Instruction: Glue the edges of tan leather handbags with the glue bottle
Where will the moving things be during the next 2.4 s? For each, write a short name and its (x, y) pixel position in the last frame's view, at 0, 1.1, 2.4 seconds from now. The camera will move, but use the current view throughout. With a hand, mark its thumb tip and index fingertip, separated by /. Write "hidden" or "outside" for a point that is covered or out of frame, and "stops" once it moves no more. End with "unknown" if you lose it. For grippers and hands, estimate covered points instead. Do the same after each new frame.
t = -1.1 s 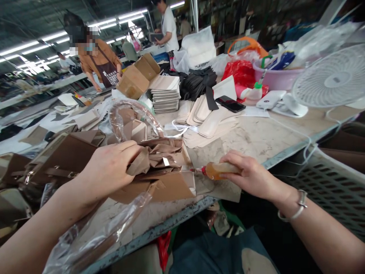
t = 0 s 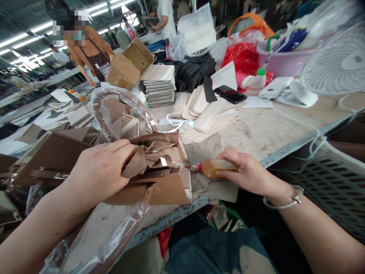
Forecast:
tan leather handbag: (148, 172) (146, 180) (148, 185)
left hand: (129, 161)/(135, 158) (129, 170)/(136, 167) (130, 185)/(134, 178)
right hand: (220, 169)/(218, 166) (227, 177)/(216, 177) (224, 176)/(223, 174)

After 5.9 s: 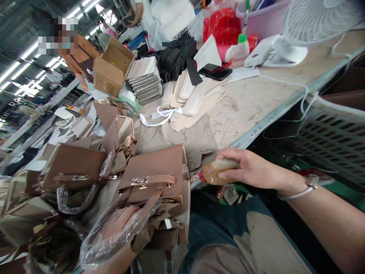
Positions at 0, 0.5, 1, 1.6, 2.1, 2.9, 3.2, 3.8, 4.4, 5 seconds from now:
tan leather handbag: hidden (156, 190) (153, 190) (157, 190) (155, 189) (156, 187) (156, 186) (155, 185) (148, 190) (98, 193)
amber glue bottle with red nozzle: (219, 171) (224, 190) (218, 176) (225, 203) (225, 198) (227, 211) (224, 189) (227, 198) (241, 183) (261, 149)
right hand: (223, 178)/(220, 171) (226, 192)/(222, 184) (220, 181)/(219, 173) (227, 206)/(224, 197) (227, 203)/(224, 195) (232, 217)/(227, 207) (226, 197)/(222, 187) (231, 205)/(225, 193) (243, 184)/(232, 174) (270, 140)/(258, 134)

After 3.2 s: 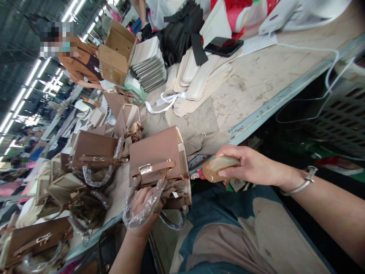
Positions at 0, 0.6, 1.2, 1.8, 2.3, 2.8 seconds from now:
tan leather handbag: (159, 166) (158, 165) (152, 169) (109, 168) (145, 175) (147, 180)
amber glue bottle with red nozzle: (220, 168) (221, 175) (235, 162) (260, 128) (261, 166) (193, 212)
left hand: (153, 195)/(162, 183) (153, 194)/(161, 181) (141, 195)/(140, 188) (97, 189)/(90, 188) (142, 194)/(139, 184) (157, 202)/(152, 204)
right hand: (220, 175)/(218, 167) (223, 181)/(220, 171) (236, 161)/(228, 154) (269, 117)/(258, 111) (282, 164)/(257, 143) (206, 214)/(195, 189)

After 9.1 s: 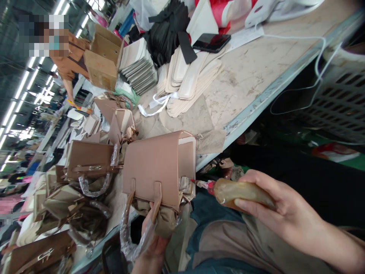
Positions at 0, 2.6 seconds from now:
tan leather handbag: (157, 171) (142, 192)
amber glue bottle with red nozzle: (241, 196) (223, 188)
left hand: (156, 201)/(159, 201) (130, 225)/(125, 214)
right hand: (239, 203)/(238, 194) (219, 181)/(225, 176)

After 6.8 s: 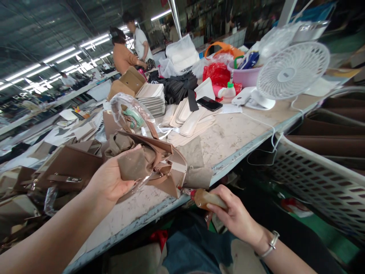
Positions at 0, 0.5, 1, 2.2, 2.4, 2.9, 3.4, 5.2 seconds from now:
tan leather handbag: (153, 161) (153, 159) (158, 158) (162, 156) (163, 156) (164, 155) (164, 154) hidden
amber glue bottle with red nozzle: (209, 201) (211, 188) (215, 185) (218, 184) (218, 183) (220, 175) (221, 178) (222, 160)
left hand: (140, 151)/(144, 147) (144, 147)/(147, 146) (158, 140)/(161, 141) (164, 137)/(165, 139) (165, 136)/(165, 136) stops
right hand: (211, 201)/(210, 198) (213, 192)/(213, 188) (216, 188)/(215, 184) (226, 191)/(218, 183) (225, 189)/(218, 183) (226, 181)/(222, 175) (225, 183)/(222, 177) (224, 167)/(226, 161)

